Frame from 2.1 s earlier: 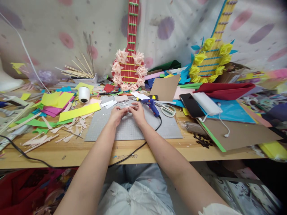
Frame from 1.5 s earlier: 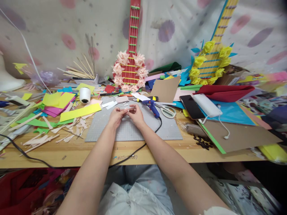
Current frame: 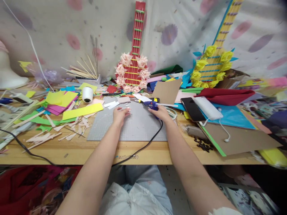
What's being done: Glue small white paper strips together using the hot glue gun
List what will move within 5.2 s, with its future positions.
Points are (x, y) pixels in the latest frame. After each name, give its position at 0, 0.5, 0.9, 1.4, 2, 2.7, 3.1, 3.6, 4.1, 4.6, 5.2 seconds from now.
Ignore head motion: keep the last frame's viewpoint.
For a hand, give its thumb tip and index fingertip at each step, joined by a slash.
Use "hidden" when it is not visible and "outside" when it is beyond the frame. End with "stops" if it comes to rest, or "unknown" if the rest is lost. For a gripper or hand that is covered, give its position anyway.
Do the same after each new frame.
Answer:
blue hot glue gun: (152, 105) (147, 109) (145, 109) (145, 109) (146, 108) (145, 109) (145, 109) (152, 105) stops
right hand: (149, 109)/(152, 109) (144, 112)/(146, 116) (142, 113)/(144, 116) (142, 113)/(144, 114) (142, 112)/(144, 113) (141, 113)/(143, 114) (141, 113)/(142, 114) (149, 107)/(151, 108) (148, 107)/(151, 107) (147, 108)/(153, 106) (130, 111)/(131, 108)

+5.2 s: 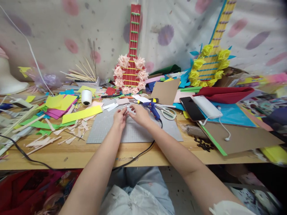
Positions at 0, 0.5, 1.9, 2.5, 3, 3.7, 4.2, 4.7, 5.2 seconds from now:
blue hot glue gun: (152, 108) (152, 108) (152, 108) (152, 108) (152, 108) (152, 108) (150, 106) (141, 112) (141, 112)
small folded white paper piece: (128, 110) hidden (127, 115) (129, 111) (127, 113) (121, 109) (122, 109) stops
left hand: (127, 107)/(122, 110) (130, 108)/(123, 110) (129, 109)/(127, 112) (125, 108)/(125, 110) (128, 110)/(127, 111) (121, 107)/(121, 108) (122, 108)/(122, 108) stops
right hand: (129, 112)/(130, 110) (130, 111)/(130, 112) (127, 114)/(129, 116) (128, 113)/(130, 115) (126, 114)/(128, 115) (157, 110)/(159, 111) (146, 110)/(146, 112) (138, 117)/(138, 115) (137, 116)/(137, 115)

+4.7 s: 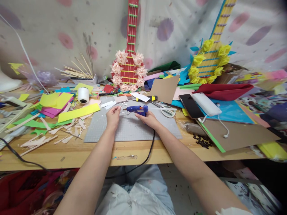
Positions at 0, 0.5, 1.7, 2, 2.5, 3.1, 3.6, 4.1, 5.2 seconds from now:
blue hot glue gun: (139, 110) (139, 110) (139, 109) (140, 108) (150, 104) stops
right hand: (136, 115)/(136, 113) (136, 114)/(136, 113) (135, 113)/(136, 113) (136, 112)/(136, 112) (147, 107)/(150, 108) (149, 117)/(156, 120) (122, 113)/(123, 113) (121, 113)/(122, 115) (119, 113)/(120, 112)

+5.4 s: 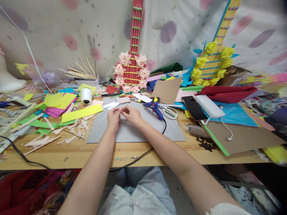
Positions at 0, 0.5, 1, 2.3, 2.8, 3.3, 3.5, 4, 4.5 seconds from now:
left hand: (123, 108)/(120, 110) (118, 105)/(117, 110) (127, 110)/(120, 110) (126, 110)/(118, 108) (124, 108)/(117, 106) (128, 102)/(125, 95) (126, 104)/(127, 98) (127, 105)/(126, 100) (119, 104)/(116, 102)
right hand: (121, 112)/(123, 112) (123, 113)/(126, 114) (125, 115)/(127, 117) (127, 113)/(128, 115) (129, 112)/(130, 114) (136, 112)/(138, 113) stops

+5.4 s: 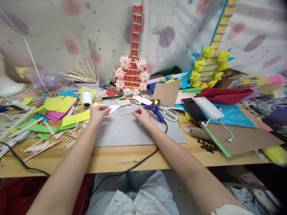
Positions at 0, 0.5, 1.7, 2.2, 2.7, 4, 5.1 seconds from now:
blue hot glue gun: (155, 110) (155, 110) (155, 110) (155, 110) (155, 110) (155, 108) (147, 113)
flat white paper strip: (115, 109) (115, 109) (137, 114) (138, 114) stops
left hand: (112, 109)/(109, 107) (105, 113)/(103, 110) (105, 112)/(105, 112) (110, 115)/(104, 114) (107, 114)/(107, 112) (127, 117)/(127, 115) (126, 115)/(126, 114)
right hand: (133, 112)/(134, 114) (123, 104)/(122, 105) (139, 117)/(139, 113) (139, 117)/(139, 115) (144, 118)/(143, 121) (152, 113)/(153, 112) (143, 116)/(144, 117)

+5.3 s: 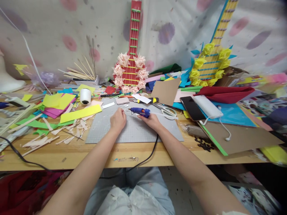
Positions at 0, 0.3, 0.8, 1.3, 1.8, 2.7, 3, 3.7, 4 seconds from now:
blue hot glue gun: (142, 112) (141, 112) (141, 113) (141, 113) (140, 113) (139, 114) (139, 114) (152, 106) (152, 107)
left hand: (123, 113)/(123, 111) (124, 113)/(124, 112) (124, 114)/(124, 112) (124, 114)/(125, 112) (124, 114)/(125, 112) (124, 114)/(125, 112) (124, 114)/(125, 112) (120, 111)/(120, 110) (118, 111)/(118, 110)
right hand: (139, 116)/(140, 116) (138, 116)/(139, 115) (138, 116)/(138, 113) (138, 117)/(138, 113) (138, 117)/(138, 113) (136, 118)/(138, 115) (137, 118)/(138, 114) (149, 109)/(153, 109) (152, 114)/(158, 112)

